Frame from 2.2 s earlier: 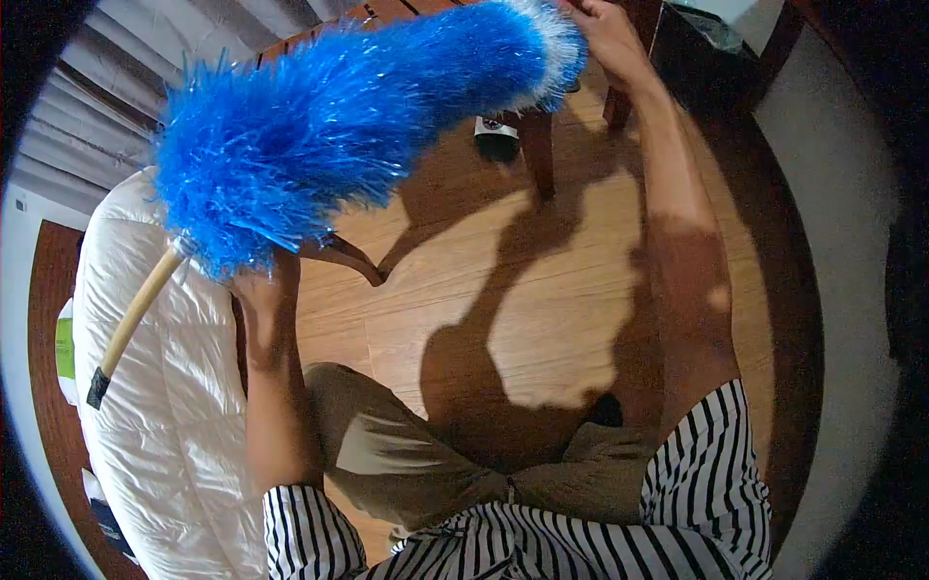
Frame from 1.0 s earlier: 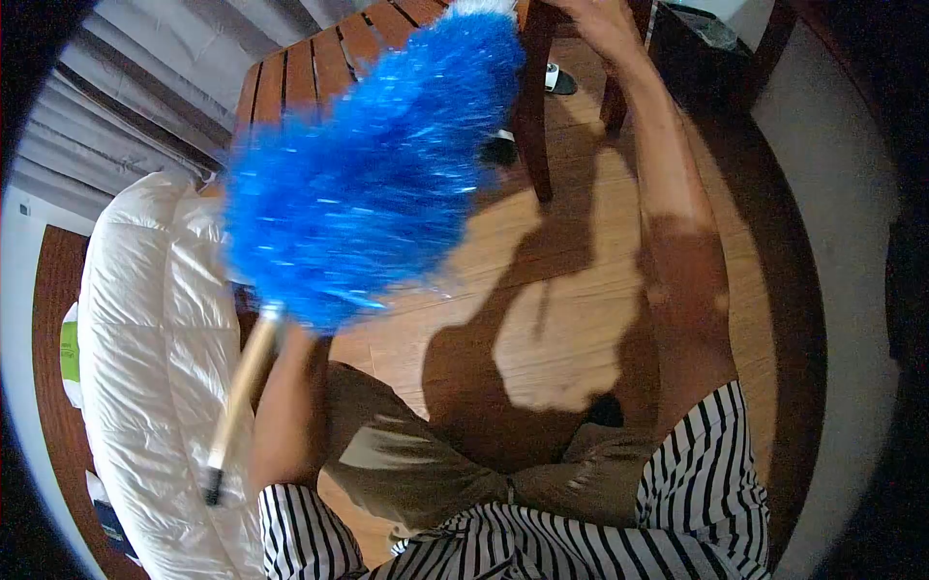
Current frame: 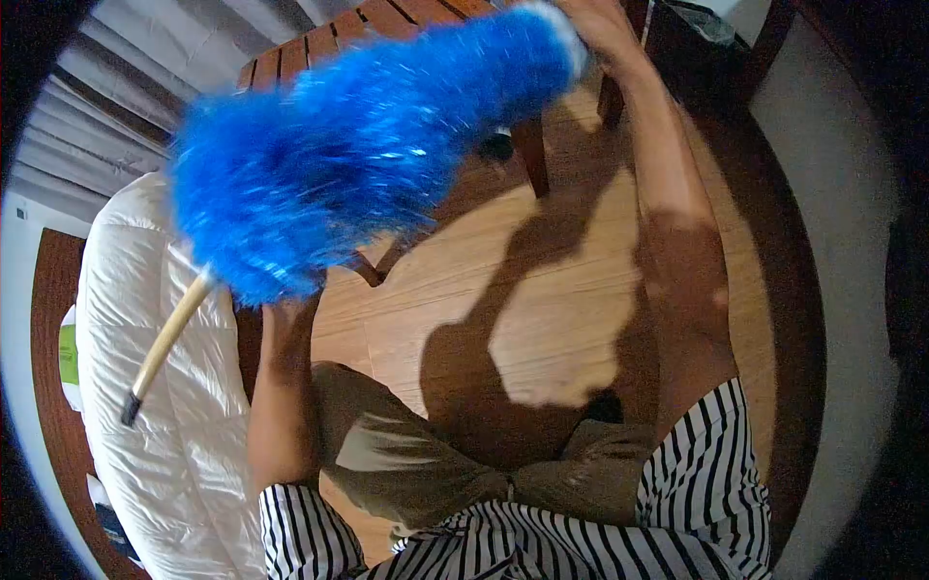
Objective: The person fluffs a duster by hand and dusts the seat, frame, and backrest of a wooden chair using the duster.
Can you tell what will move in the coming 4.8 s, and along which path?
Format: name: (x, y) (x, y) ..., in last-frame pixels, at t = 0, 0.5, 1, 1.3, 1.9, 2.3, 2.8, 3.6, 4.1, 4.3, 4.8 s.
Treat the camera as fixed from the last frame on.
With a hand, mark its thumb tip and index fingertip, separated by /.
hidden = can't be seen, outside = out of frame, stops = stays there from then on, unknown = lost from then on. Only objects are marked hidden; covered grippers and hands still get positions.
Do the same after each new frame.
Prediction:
blue and white duster: (334, 159) (485, 215) (457, 191) (481, 225) (483, 223) (391, 164) (325, 151) (314, 111) (402, 189) (414, 188) (361, 166)
left hand: (312, 230)/(301, 215) (468, 256)/(467, 244) (431, 216)/(431, 210) (450, 245)/(447, 226) (456, 238)/(440, 224) (362, 210)/(359, 202) (284, 200)/(279, 185) (269, 215)/(242, 200) (363, 259)/(348, 233) (387, 237)/(373, 212) (342, 230)/(323, 213)
right hand: outside outside/(549, 15) outside/(559, 1) (496, 42)/(526, 29) (502, 106)/(538, 105) (505, 56)/(533, 54) (501, 95)/(539, 95) (521, 88)/(551, 77) (509, 8)/(545, 12) outside outside

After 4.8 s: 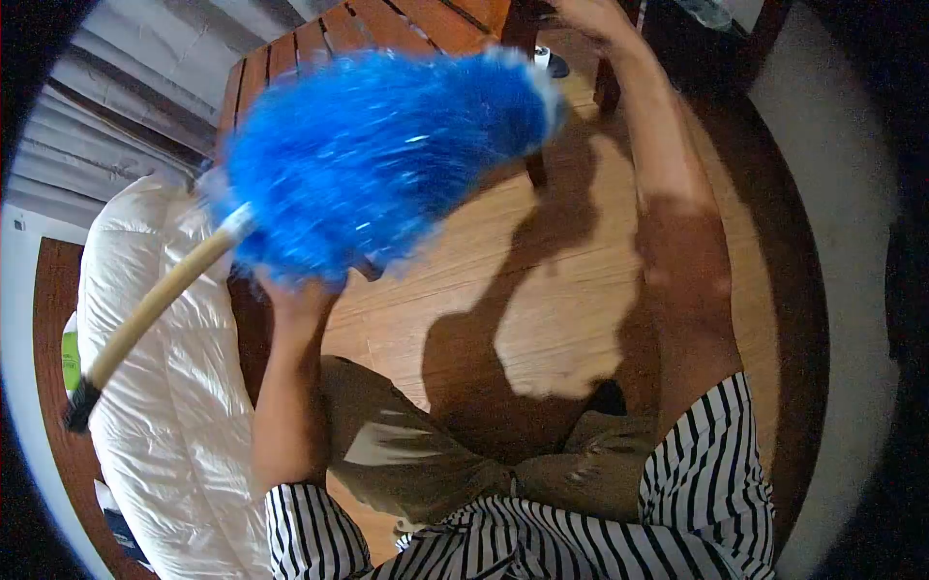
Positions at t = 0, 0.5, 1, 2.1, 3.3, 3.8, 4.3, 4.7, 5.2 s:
blue and white duster: (356, 159) (352, 168) (331, 141) (538, 209) (571, 224) (464, 152) (479, 140) (454, 133) (456, 154)
left hand: (337, 225)/(318, 209) (321, 230)/(301, 219) (289, 217)/(259, 200) (513, 233)/(529, 203) (538, 231)/(534, 220) (442, 175)/(440, 157) (466, 148)/(464, 139) (447, 151)/(438, 148) (449, 171)/(441, 156)
right hand: outside outside outside (479, 51)/(524, 55) (503, 104)/(545, 119) (505, 123)/(540, 126) (507, 119)/(536, 128) (519, 135)/(538, 145) (515, 132)/(536, 136)

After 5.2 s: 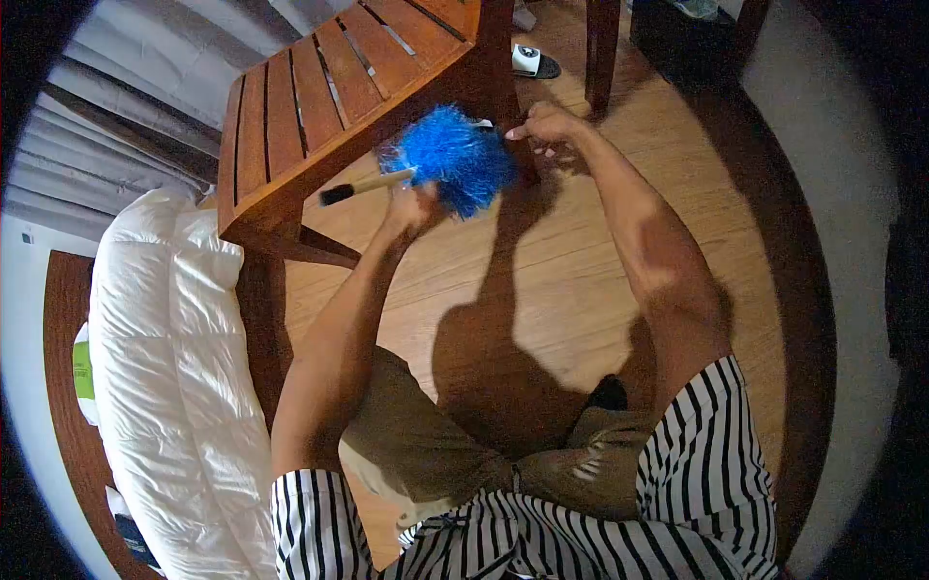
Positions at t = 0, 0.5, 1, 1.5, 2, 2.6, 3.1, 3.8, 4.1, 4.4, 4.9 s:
blue and white duster: (447, 159) (421, 144) (363, 169) (265, 257) (220, 229) (230, 206) (305, 173) (310, 188) (314, 189) (313, 190) (297, 159)
wooden slatted chair: (385, 90) (385, 90) (385, 90) (385, 90) (385, 90) (385, 90) (385, 90) (409, 81) (411, 83) (404, 85) (379, 107)
left hand: (441, 176)/(434, 162) (399, 148)/(403, 140) (326, 197)/(340, 198) (305, 233)/(301, 213) (325, 170)/(325, 150) (242, 288)/(228, 270) (286, 251)/(281, 239) (306, 277)/(303, 270) (303, 285)/(300, 274) (301, 280)/(297, 266) (311, 203)/(303, 177)
right hand: (505, 135)/(526, 138) (509, 131)/(518, 119) (492, 119)/(510, 92) (510, 114)/(539, 92) (430, 75)/(435, 50) (441, 103)/(420, 62) (413, 90)/(406, 52) outside outside outside outside

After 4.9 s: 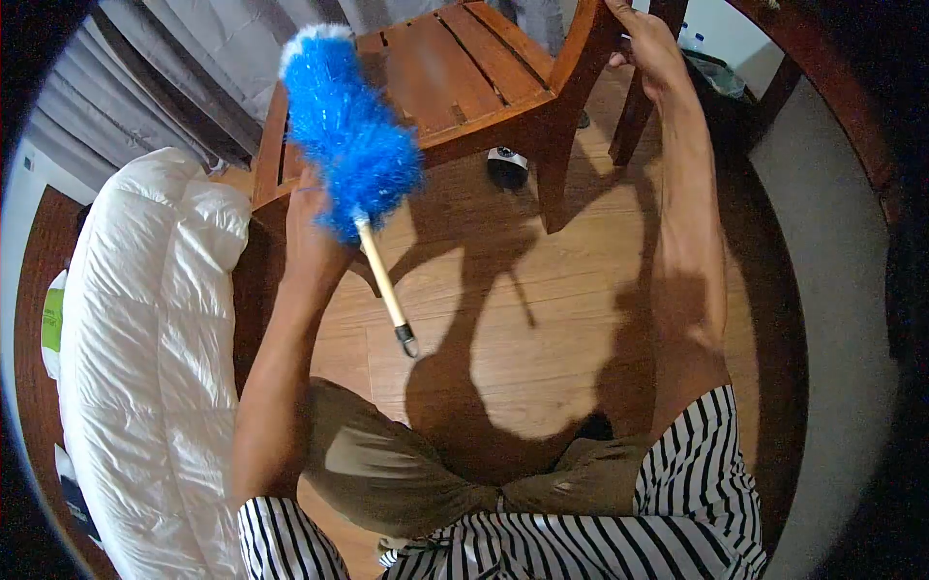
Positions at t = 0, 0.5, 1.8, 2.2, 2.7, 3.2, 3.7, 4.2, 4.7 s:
blue and white duster: (351, 145) (316, 140) (272, 148) (253, 149) (283, 149) (296, 157) (292, 140) (269, 113) (222, 158)
wooden slatted chair: (457, 113) (438, 114) (444, 121) (448, 116) (416, 122) (415, 118) (410, 114) (424, 94) (455, 82)
left hand: (355, 192)/(353, 164) (326, 172)/(325, 153) (272, 177)/(281, 177) (271, 177)/(278, 181) (307, 171)/(307, 171) (333, 191)/(330, 180) (329, 159)/(322, 149) (314, 173)/(301, 163) (339, 182)/(308, 188)
right hand: outside/(599, 29) outside/(591, 40) (503, 5)/(531, 4) (474, 25)/(520, 29) (426, 42)/(507, 45) (402, 63)/(496, 64) (381, 43)/(460, 42) (381, 9)/outside (404, 39)/(424, 31)

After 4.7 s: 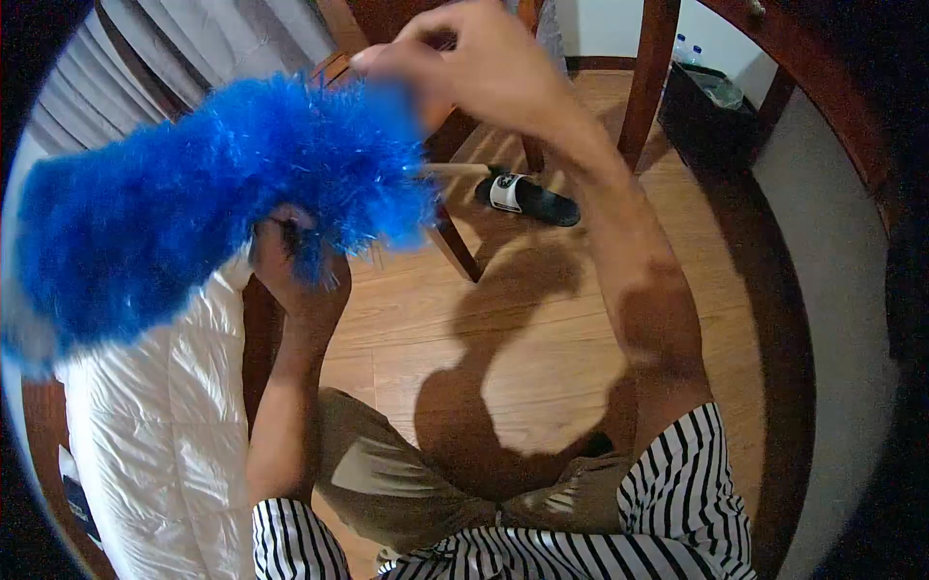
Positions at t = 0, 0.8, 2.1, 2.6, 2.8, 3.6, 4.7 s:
blue and white duster: (225, 196) (458, 6) (516, 3) (504, 7) (493, 3) outside (226, 47)
wooden slatted chair: (428, 123) (428, 123) (375, 86) (361, 101) (357, 101) (260, 110) (267, 63)
left hand: (329, 217)/(303, 222) (360, 190)/(344, 164) (413, 121)/(368, 108) (352, 148)/(314, 135) (330, 152)/(294, 138) (259, 194)/(203, 202) (256, 230)/(257, 213)
right hand: (376, 88)/(400, 74) (475, 51)/(478, 29) (509, 46)/(507, 47) (501, 42)/(502, 41) (494, 37)/(494, 36) (399, 73)/(398, 60) (303, 77)/(299, 36)

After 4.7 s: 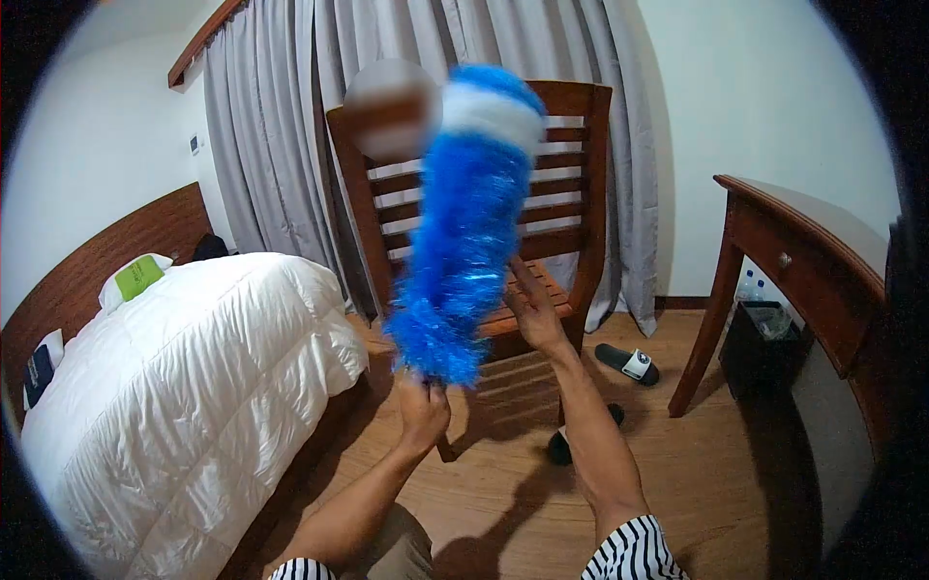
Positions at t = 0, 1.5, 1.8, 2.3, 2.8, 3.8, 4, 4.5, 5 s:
blue and white duster: (464, 239) (428, 279) (439, 281) (419, 281) (482, 290) (486, 284) (540, 305) (459, 274) (389, 279)
wooden slatted chair: (486, 268) (478, 264) (492, 250) (481, 267) (491, 268) (498, 270) (488, 269) (504, 252) (492, 254)
left hand: (433, 373)/(438, 363) (472, 398)/(477, 384) (474, 389)/(478, 378) (461, 382)/(461, 365) (479, 401)/(481, 382) (486, 408)/(490, 394) (496, 415)/(497, 403) (484, 402)/(488, 389) (472, 389)/(473, 374)
right hand: (502, 289)/(506, 257) (517, 264)/(507, 231) (529, 253)/(524, 228) (530, 261)/(529, 235) (533, 267)/(532, 239) (549, 266)/(568, 241) (556, 271)/(573, 247) (550, 271)/(562, 238) (535, 279)/(553, 241)

